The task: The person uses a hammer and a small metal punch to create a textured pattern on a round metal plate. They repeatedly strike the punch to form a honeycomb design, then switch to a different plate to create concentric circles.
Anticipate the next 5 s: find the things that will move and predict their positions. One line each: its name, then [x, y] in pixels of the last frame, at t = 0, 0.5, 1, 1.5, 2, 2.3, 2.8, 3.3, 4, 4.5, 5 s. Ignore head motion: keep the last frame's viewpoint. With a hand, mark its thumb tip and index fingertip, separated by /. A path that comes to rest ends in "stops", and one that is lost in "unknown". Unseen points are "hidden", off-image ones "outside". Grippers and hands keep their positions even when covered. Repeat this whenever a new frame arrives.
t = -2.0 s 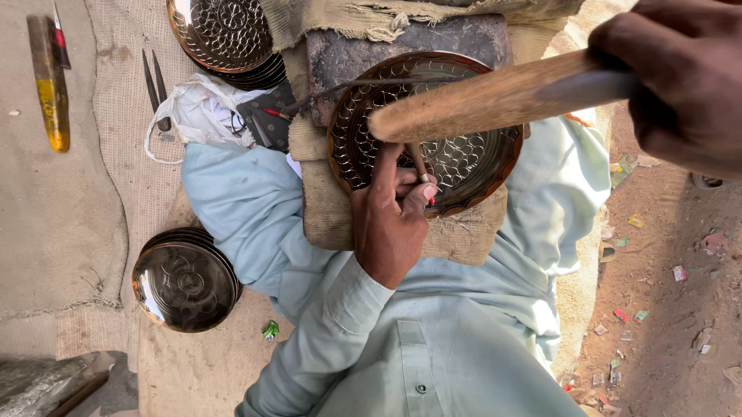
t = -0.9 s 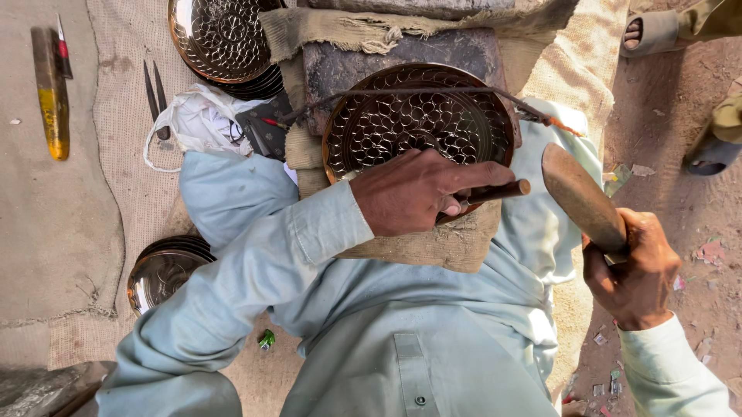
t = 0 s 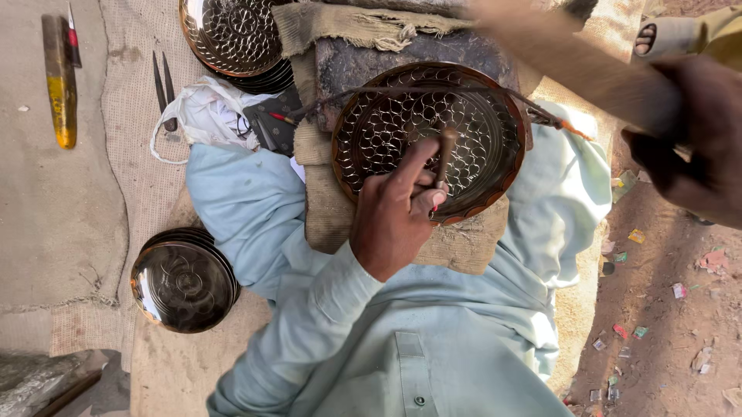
wooden mallet stick: [580, 64] [474, 106] [550, 125] [640, 174] [603, 193] [609, 204] [560, 73] [447, 41] [565, 140] [581, 170] [553, 124]
small wooden-handled punch: [444, 162] [412, 175] [448, 172] [499, 189] [515, 194] [510, 198] [442, 162] [416, 165] [481, 169] [481, 182] [453, 188]
left hand: [440, 193]/[439, 145] [433, 192]/[401, 156] [452, 196]/[443, 140] [469, 205]/[516, 169] [481, 207]/[547, 179] [473, 204]/[535, 182] [448, 185]/[441, 138] [441, 187]/[412, 156] [465, 194]/[483, 141] [471, 218]/[483, 140] [467, 387]/[480, 322]
right hand: [636, 143]/[632, 88] [615, 105]/[583, 59] [655, 151]/[638, 105] [614, 224]/[655, 197] [622, 229]/[644, 215] [632, 206]/[667, 186] [659, 135]/[634, 95] [594, 85]/[560, 45] [647, 176]/[643, 135] [592, 208]/[618, 190] [511, 210]/[536, 197]

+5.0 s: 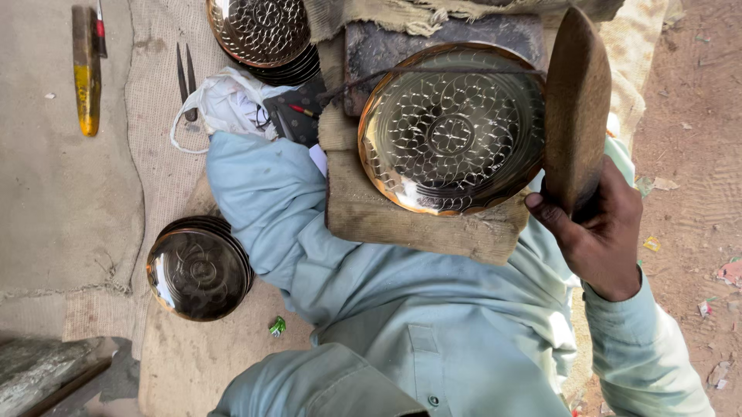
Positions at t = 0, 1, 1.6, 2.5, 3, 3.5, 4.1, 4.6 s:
wooden mallet stick: [575, 110] [544, 120] [567, 184] [566, 184] [618, 192] [550, 143] [442, 64] [580, 102]
small wooden-handled punch: [475, 169] [418, 182] [500, 171] [506, 182] [508, 179] [458, 156] [410, 151] [473, 147]
left hand: [493, 357]/[507, 291] [404, 209]/[404, 170] [466, 188]/[505, 155] [470, 188]/[531, 158] [461, 186]/[520, 155] [444, 182]/[459, 129] [434, 177]/[395, 131] [450, 182]/[471, 127]
right hand: [531, 197]/[556, 184] [504, 190]/[532, 176] [553, 228]/[580, 205] [576, 225]/[604, 199] [587, 220]/[621, 193] [616, 185]/[619, 139] [591, 106]/[572, 85] [618, 176]/[626, 133]

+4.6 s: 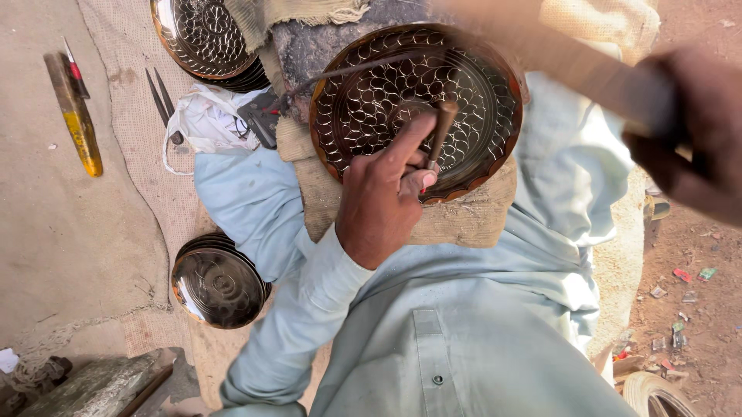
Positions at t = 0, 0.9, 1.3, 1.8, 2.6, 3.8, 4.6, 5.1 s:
wooden mallet stick: [562, 56] [600, 148] [543, 122] [439, 80] [534, 120] [553, 54] [369, 48] [534, 117]
small wooden-handled punch: [441, 137] [485, 169] [462, 160] [382, 162] [451, 154] [464, 144] [404, 146] [467, 154]
left hand: [425, 179]/[433, 117] [458, 186]/[505, 137] [444, 173]/[480, 120] [415, 172]/[371, 146] [443, 180]/[448, 126] [441, 174]/[466, 117] [433, 167]/[398, 131] [452, 178]/[471, 124]
right hand: [621, 137]/[624, 84] [608, 196]/[642, 180] [622, 158]/[621, 111] [593, 66]/outside [617, 157]/[626, 109] [600, 141]/[615, 86] [542, 84]/[532, 8] [610, 160]/[619, 111]

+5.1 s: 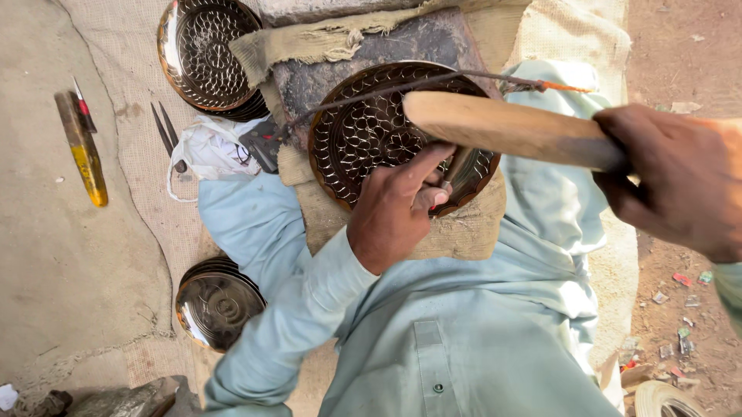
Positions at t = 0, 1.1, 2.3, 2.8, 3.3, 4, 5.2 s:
wooden mallet stick: [516, 130] [635, 176] [451, 93] [566, 114] [563, 177] [547, 123] [437, 35]
small wooden-handled punch: [454, 167] [496, 189] [415, 158] [465, 157] [483, 184] [474, 166] [421, 152]
left hand: [442, 190]/[456, 139] [449, 200]/[517, 176] [431, 177]/[404, 133] [447, 189]/[463, 136] [455, 201]/[503, 161] [461, 179]/[503, 137] [444, 176]/[420, 143]
right hand: [589, 167]/[592, 122] [590, 188]/[627, 168] [574, 77]/[539, 47] [589, 165]/[614, 115] [575, 210]/[602, 189] [613, 171]/[625, 131] [582, 94]/[574, 38]

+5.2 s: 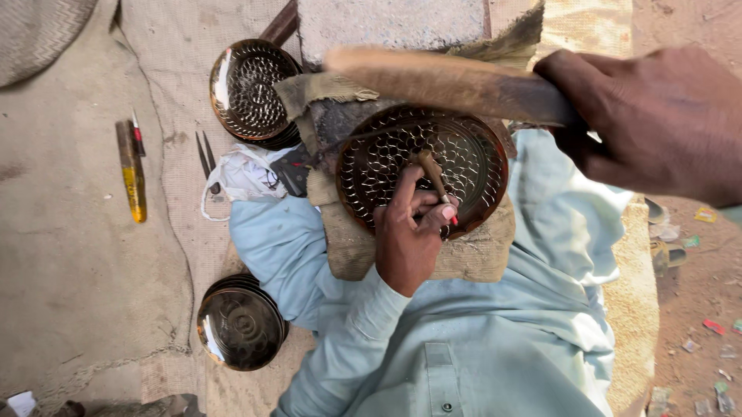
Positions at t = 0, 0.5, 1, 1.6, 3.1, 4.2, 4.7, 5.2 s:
wooden mallet stick: [452, 83] [528, 161] [637, 159] [501, 123] [528, 145] [493, 158] [633, 137] [480, 143]
small wooden-handled punch: [436, 180] [483, 198] [502, 195] [451, 175] [469, 188] [431, 174] [459, 191] [422, 179]
dark round plate with honeycomb pattern: [422, 171] [422, 171] [422, 171] [422, 171] [422, 171] [409, 155] stops
left hand: [456, 201]/[435, 173] [465, 213]/[495, 169] [469, 212]/[518, 174] [449, 197]/[448, 149] [457, 209]/[469, 161] [422, 204]/[439, 148] [438, 205]/[475, 162] [424, 200]/[422, 153]
right hand: [577, 134]/[569, 88] [603, 198]/[606, 153] [602, 196]/[641, 173] [604, 132]/[582, 94] [604, 175]/[599, 141] [499, 221]/[521, 194] [562, 196]/[589, 183] [577, 157]/[568, 126]

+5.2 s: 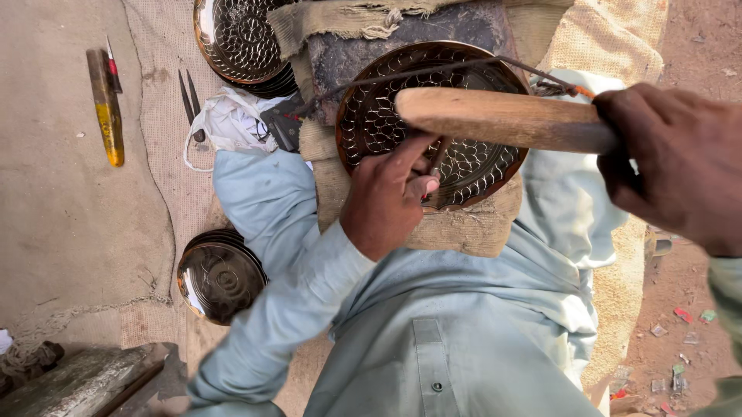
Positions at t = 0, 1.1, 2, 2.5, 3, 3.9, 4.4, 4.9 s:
wooden mallet stick: [506, 119] [528, 109] [619, 153] [635, 86] [471, 32] [584, 83] [573, 177] [620, 129]
small wooden-handled punch: [438, 156] [443, 155] [487, 170] [458, 151] [389, 166] [445, 148] [481, 175] [479, 157]
left hand: [438, 179]/[442, 127] [438, 188]/[437, 133] [465, 185]/[505, 140] [435, 181]/[459, 124] [422, 180]/[379, 154] [443, 187]/[441, 128] [451, 191]/[498, 147] [456, 183]/[480, 130]
right hand: [613, 145]/[611, 109] [629, 174]/[623, 125] [613, 211]/[649, 192] [622, 157]/[636, 126] [612, 62]/[559, 40] [676, 153]/[655, 112] [607, 230]/[630, 198] [640, 187]/[664, 177]

